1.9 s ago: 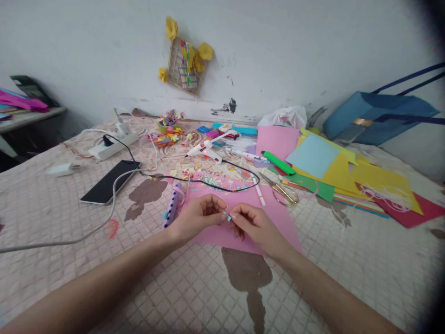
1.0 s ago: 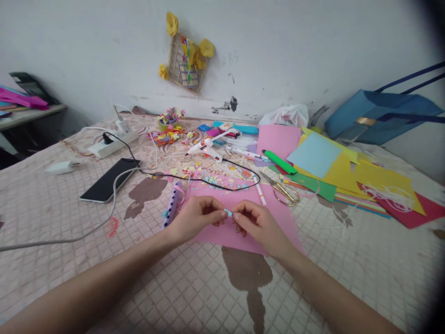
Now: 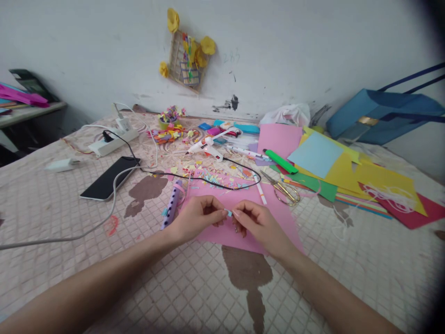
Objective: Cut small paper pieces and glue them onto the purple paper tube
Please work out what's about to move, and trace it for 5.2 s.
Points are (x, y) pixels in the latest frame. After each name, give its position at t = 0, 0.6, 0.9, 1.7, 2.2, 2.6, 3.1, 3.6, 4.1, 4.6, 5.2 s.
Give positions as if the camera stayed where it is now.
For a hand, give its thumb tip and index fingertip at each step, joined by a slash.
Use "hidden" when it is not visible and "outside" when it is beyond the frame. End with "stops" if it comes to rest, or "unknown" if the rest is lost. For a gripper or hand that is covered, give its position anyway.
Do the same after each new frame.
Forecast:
small light blue paper piece: (229, 213) (229, 217) (229, 216) (228, 216) (228, 213) (228, 212) (228, 211) (226, 203) (233, 188) (238, 207) (239, 205)
gold-handled scissors: (282, 188) (282, 188) (282, 188) (282, 188) (282, 188) (282, 188) (282, 188) (279, 187) (285, 172) (254, 193) (256, 196)
left hand: (230, 214)/(225, 217) (230, 216)/(227, 219) (231, 215)/(225, 220) (229, 215)/(225, 221) (229, 213)/(224, 219) (232, 220)/(224, 225) (229, 209)/(222, 217) (227, 205)/(220, 209) (235, 189)/(229, 194) (239, 201)/(235, 214) (242, 210)/(236, 215)
right hand: (234, 212)/(235, 220) (233, 215)/(234, 223) (233, 213)/(234, 223) (231, 215)/(232, 223) (232, 211)/(234, 223) (230, 214)/(233, 225) (253, 196)/(251, 204) (279, 187)/(287, 189) (284, 177)/(282, 180) (240, 203)/(246, 208) (240, 204)/(246, 210)

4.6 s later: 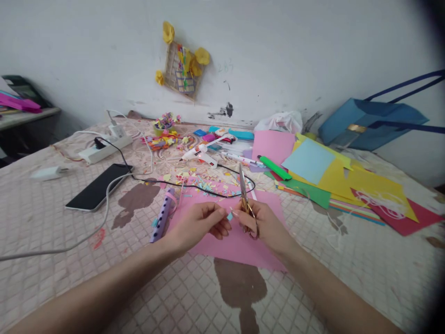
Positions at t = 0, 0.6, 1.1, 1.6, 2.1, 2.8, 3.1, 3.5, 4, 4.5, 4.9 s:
gold-handled scissors: (245, 203) (247, 206) (244, 207) (245, 209) (245, 208) (245, 209) (244, 210) (243, 209) (244, 210) (242, 212) (241, 213)
left hand: (230, 211)/(226, 224) (233, 220)/(228, 225) (232, 223)/(227, 229) (229, 219)/(226, 225) (230, 222)/(226, 227) (229, 213)/(226, 226) (234, 227)/(228, 232) (232, 225)/(225, 231) (233, 227)/(225, 233) (232, 222)/(227, 228) (229, 219)/(223, 226)
right hand: (232, 213)/(238, 218) (232, 214)/(238, 220) (232, 215)/(237, 222) (231, 219)/(236, 225) (232, 218)/(236, 224) (232, 222)/(236, 224) (232, 221)/(236, 225) (229, 220)/(235, 227) (231, 218)/(237, 226) (229, 222)/(235, 226) (228, 224)/(234, 228)

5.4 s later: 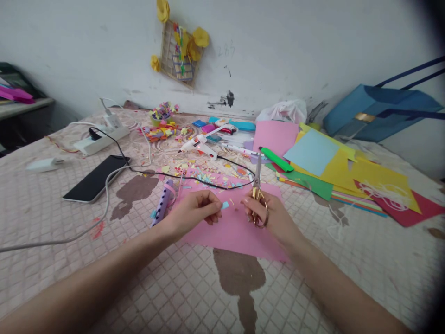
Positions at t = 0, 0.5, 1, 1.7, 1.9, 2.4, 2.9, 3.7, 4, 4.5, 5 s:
small light blue paper piece: (225, 205) (224, 202) (225, 206) (228, 214) (227, 209) (228, 214) (227, 211) (226, 208) (219, 198) (216, 195) (215, 194)
gold-handled scissors: (257, 190) (254, 188) (263, 183) (246, 198) (249, 195) (245, 200) (243, 202) (242, 203) (239, 213) (238, 217) (238, 218)
left hand: (224, 205)/(220, 210) (223, 201)/(217, 208) (225, 205)/(221, 211) (230, 214)/(224, 219) (228, 208)/(224, 215) (229, 205)/(226, 218) (228, 208)/(224, 214) (228, 207)/(224, 214) (221, 196)/(215, 202) (218, 195)/(212, 200) (217, 194)/(212, 198)
right hand: (241, 198)/(246, 208) (245, 191)/(247, 198) (250, 189)/(250, 193) (232, 211)/(235, 209) (235, 207)/(236, 207) (231, 209)/(236, 218) (230, 210)/(234, 219) (230, 209)/(234, 218) (232, 214)/(237, 231) (231, 223)/(246, 238) (230, 226)/(245, 237)

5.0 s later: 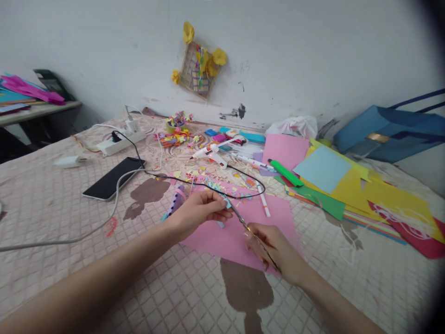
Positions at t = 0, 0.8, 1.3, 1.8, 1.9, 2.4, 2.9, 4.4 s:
small light blue paper piece: (227, 203) (228, 203) (228, 204) (228, 205) (232, 210) (240, 224) (240, 223) (232, 204)
gold-handled scissors: (248, 229) (249, 229) (249, 230) (252, 223) (255, 217) (257, 213) (254, 214) (248, 225)
left hand: (230, 204)/(224, 207) (230, 203)/(224, 206) (230, 203)/(224, 207) (231, 204)/(224, 207) (234, 210)/(228, 213) (244, 230)/(238, 233) (240, 223)/(236, 227) (232, 206)/(227, 211)
right hand: (240, 237)/(254, 250) (240, 236)/(254, 251) (239, 237)/(254, 251) (242, 229)/(253, 243) (243, 226)/(249, 235) (244, 224)/(247, 230) (241, 227)/(246, 230) (243, 228)/(245, 247)

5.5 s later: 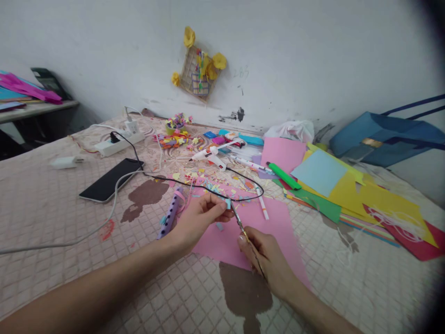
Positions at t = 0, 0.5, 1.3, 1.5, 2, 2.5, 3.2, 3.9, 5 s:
small light blue paper piece: (228, 204) (228, 204) (226, 203) (226, 203) (228, 207) (231, 214) (232, 215) (229, 205) (228, 204)
gold-handled scissors: (245, 234) (245, 233) (244, 234) (244, 234) (248, 227) (249, 229) (252, 223) (245, 234) (244, 233)
left hand: (228, 205)/(226, 209) (229, 204)/(224, 209) (229, 204)/(223, 208) (228, 205)/(222, 208) (230, 208)/(224, 212) (233, 214)/(227, 217) (235, 216)/(227, 219) (229, 205)/(224, 210) (229, 205)/(225, 210)
right hand: (234, 238)/(246, 253) (234, 240)/(247, 253) (234, 242)/(245, 254) (234, 239)/(247, 253) (245, 229)/(242, 249) (244, 230)/(241, 248) (238, 235)/(244, 241) (237, 234)/(246, 251) (235, 233)/(245, 252)

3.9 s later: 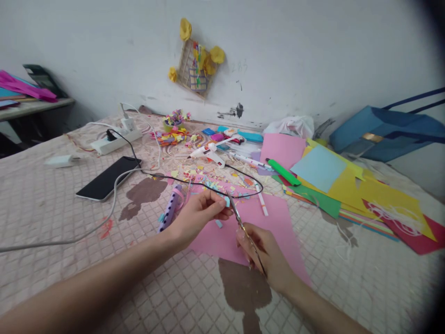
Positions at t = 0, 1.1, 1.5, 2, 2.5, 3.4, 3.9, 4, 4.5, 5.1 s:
small light blue paper piece: (227, 201) (227, 201) (227, 201) (227, 200) (235, 211) (240, 229) (228, 201) stops
gold-handled scissors: (244, 230) (243, 229) (242, 229) (242, 229) (251, 218) (256, 218) (248, 226) (246, 228) stops
left hand: (228, 202)/(223, 206) (228, 202)/(223, 207) (227, 202)/(224, 208) (226, 202)/(223, 206) (233, 211)/(232, 215) (244, 228)/(238, 234) (229, 201)/(224, 207) stops
right hand: (236, 230)/(245, 248) (234, 229)/(244, 248) (234, 231)/(243, 248) (234, 230)/(244, 248) (247, 218)/(239, 238) (242, 226)/(247, 235) (241, 227)/(245, 246) (238, 230)/(248, 249) (234, 236)/(247, 249) (234, 236)/(248, 250)

